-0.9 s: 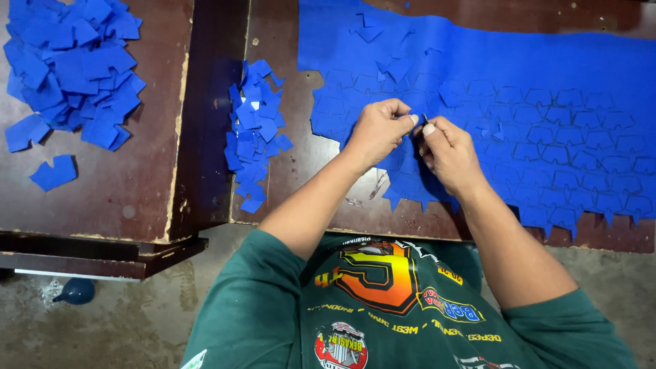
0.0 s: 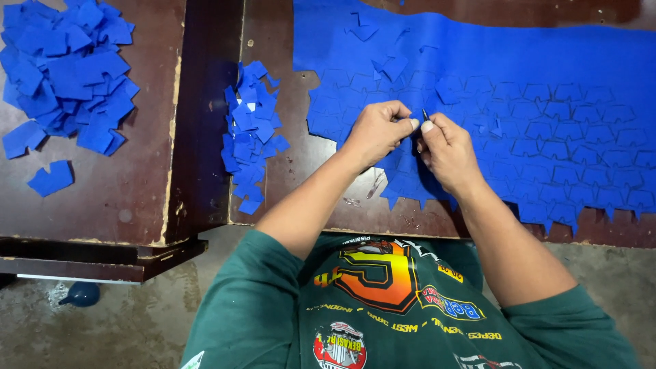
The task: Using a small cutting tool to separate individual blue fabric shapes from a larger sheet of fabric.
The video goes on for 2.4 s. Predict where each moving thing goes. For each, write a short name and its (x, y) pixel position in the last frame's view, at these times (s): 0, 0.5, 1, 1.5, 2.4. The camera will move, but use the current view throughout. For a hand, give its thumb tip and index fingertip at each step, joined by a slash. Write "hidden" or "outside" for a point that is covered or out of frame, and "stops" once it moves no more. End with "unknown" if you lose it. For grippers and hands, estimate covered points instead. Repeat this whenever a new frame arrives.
red-handled thread snips: (426, 124) (427, 124) (446, 139) (444, 136) (427, 127)
left hand: (411, 126)/(414, 125) (409, 128)/(414, 126) (398, 95)/(411, 114) (407, 137)/(418, 127) (403, 104)/(399, 104)
right hand: (427, 123)/(418, 136) (426, 123)/(419, 133) (454, 111)/(432, 113) (422, 132)/(428, 118) (432, 125)/(416, 122)

